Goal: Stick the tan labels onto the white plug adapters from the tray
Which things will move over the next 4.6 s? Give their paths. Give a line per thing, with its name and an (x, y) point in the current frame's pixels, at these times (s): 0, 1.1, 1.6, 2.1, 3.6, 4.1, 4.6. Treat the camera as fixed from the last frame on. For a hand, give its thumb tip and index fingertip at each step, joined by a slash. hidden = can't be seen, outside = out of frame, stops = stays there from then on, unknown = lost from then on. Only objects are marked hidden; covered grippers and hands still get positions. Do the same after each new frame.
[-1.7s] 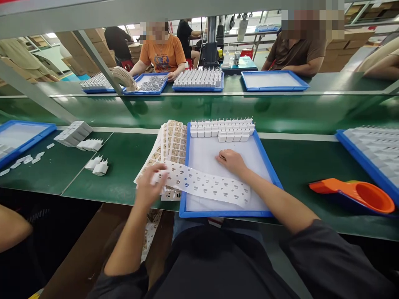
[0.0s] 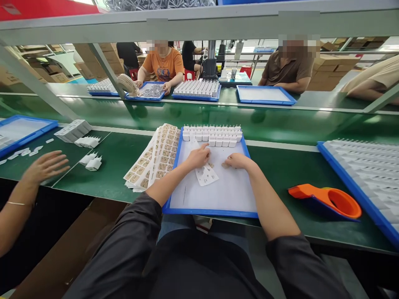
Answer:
white empty label backing strip: (203, 169) (205, 168) (15, 253) outside (49, 256) stops
strip of tan labels: (165, 154) (165, 154) (165, 154) (165, 154) (165, 154) (165, 154) (158, 159)
left hand: (207, 158)/(207, 158) (210, 159)/(209, 160) (51, 235)/(49, 238) (110, 238)/(106, 240) (133, 225)/(133, 223) (120, 205)/(123, 204) (127, 186)/(131, 179)

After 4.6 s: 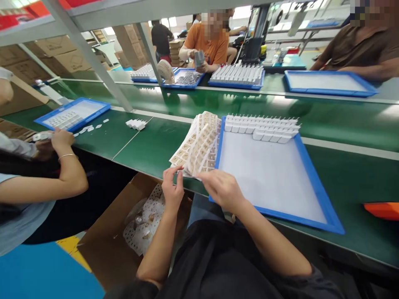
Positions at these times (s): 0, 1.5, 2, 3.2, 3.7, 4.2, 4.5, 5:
blue tray with white adapters: (268, 169) (271, 172) (279, 179) (276, 155) (287, 147) (290, 154) (282, 157) (271, 161)
strip of tan labels: (201, 148) (191, 156) (199, 157) (197, 159) (192, 158) (193, 160) (191, 161) (193, 158)
left hand: (180, 170)/(181, 164) (195, 161)/(202, 153) (206, 164)/(213, 156) (204, 166)/(209, 157) (196, 164)/(205, 155) (197, 165)/(205, 156) (196, 163)/(203, 153) (196, 157)/(197, 147)
right hand: (206, 182)/(198, 179) (271, 217)/(266, 212) (292, 212)/(301, 226) (344, 174)/(353, 164) (265, 167)/(252, 157) (326, 168)/(328, 162) unknown

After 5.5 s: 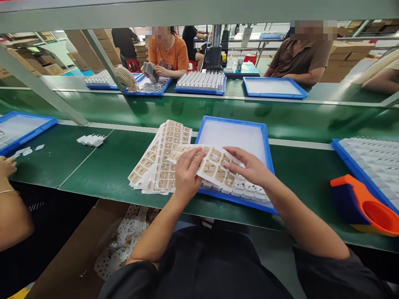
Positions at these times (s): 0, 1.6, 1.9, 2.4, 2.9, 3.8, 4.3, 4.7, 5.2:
blue tray with white adapters: (233, 158) (226, 167) (230, 165) (244, 175) (246, 175) (241, 168) (237, 167) stops
strip of tan labels: (206, 163) hidden hidden (236, 140) (231, 156) (238, 168) (233, 168) (234, 168) (239, 170)
tan label: hidden hidden hidden hidden hidden hidden (216, 191) (216, 191) (223, 195)
left hand: (197, 165)/(205, 150) (188, 168)/(189, 160) (199, 171)/(202, 166) (213, 184)/(214, 177) (208, 170)/(203, 155) (217, 177)/(216, 165) (213, 181)/(216, 176) (221, 188)/(223, 180) (226, 182)/(227, 174)

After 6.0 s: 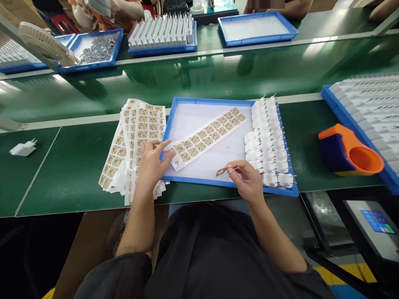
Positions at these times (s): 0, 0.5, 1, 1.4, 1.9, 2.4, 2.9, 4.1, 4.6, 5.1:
tan label: (221, 171) (220, 173) (263, 196) (245, 192) (222, 195) (221, 174) (220, 173) (217, 172) (211, 172) (215, 174)
white plug adapter: (254, 164) (254, 164) (255, 163) (244, 168) (218, 172) (216, 172) (216, 172) (214, 172) stops
left hand: (173, 150)/(172, 142) (219, 173)/(219, 170) (253, 174)/(262, 168) (241, 174)/(243, 162) (225, 180)/(218, 166) (221, 180)/(220, 164) (219, 180)/(220, 162) (220, 179)/(219, 164) (217, 178)/(213, 164) (218, 178)/(213, 168)
right hand: (229, 169)/(228, 169) (228, 174)/(227, 174) (271, 200)/(274, 202) (255, 197)/(256, 198) (231, 192)/(231, 192) (227, 170)/(227, 169) (226, 168)/(228, 168) (220, 169)/(223, 168) (215, 172)/(213, 162) (217, 167)/(214, 165)

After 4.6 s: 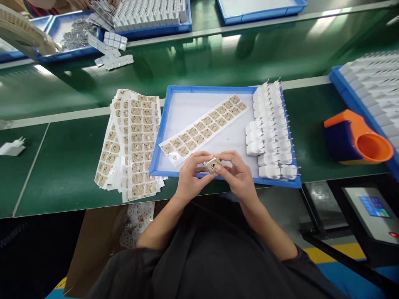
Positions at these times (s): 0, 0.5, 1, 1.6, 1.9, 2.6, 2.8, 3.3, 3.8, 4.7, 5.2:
tan label: (211, 166) (214, 169) (214, 167) (215, 166) (213, 168) (215, 168) (214, 168) (215, 167) (226, 167) (224, 150) (223, 143)
white plug adapter: (211, 164) (208, 168) (205, 171) (209, 170) (208, 168) (208, 169) (207, 171) (209, 170) (202, 161) (23, 172) (11, 175)
left hand: (217, 173)/(213, 158) (218, 173)/(213, 162) (221, 177)/(215, 161) (221, 175)/(215, 160) (218, 172)/(213, 161) (220, 172)/(215, 162) (220, 174)/(215, 162) (222, 174)/(216, 161) (216, 166)/(207, 153) (53, 163)/(21, 168) (164, 147)/(160, 137)
right hand: (215, 167)/(213, 156) (217, 161)/(214, 159) (220, 163)/(219, 162) (223, 163)/(219, 164) (217, 165)/(216, 159) (218, 161)/(217, 160) (219, 162)/(217, 160) (221, 160)/(219, 159) (231, 162)/(228, 161) (216, 156)/(211, 151) (179, 161)/(175, 154)

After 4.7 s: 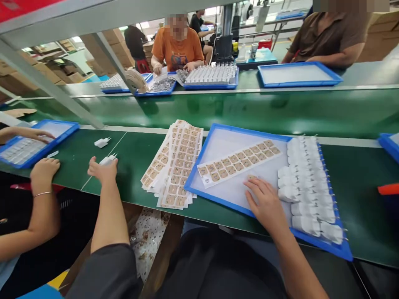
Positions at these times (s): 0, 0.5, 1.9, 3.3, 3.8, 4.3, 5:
strip of tan labels: (239, 161) (239, 161) (249, 166) (239, 164) (236, 167) stops
tan label: hidden hidden (215, 184) (232, 180) (234, 197) (244, 203) (276, 242)
left hand: (120, 160)/(104, 158) (198, 169)/(198, 160) (213, 182)/(217, 185) (204, 166)/(201, 168) unknown
right hand: (246, 191)/(241, 184) (209, 185)/(207, 178) (218, 183)/(212, 182) (233, 183)/(231, 184) (242, 199)/(241, 197) (254, 210)/(253, 212) (286, 247)/(290, 252)

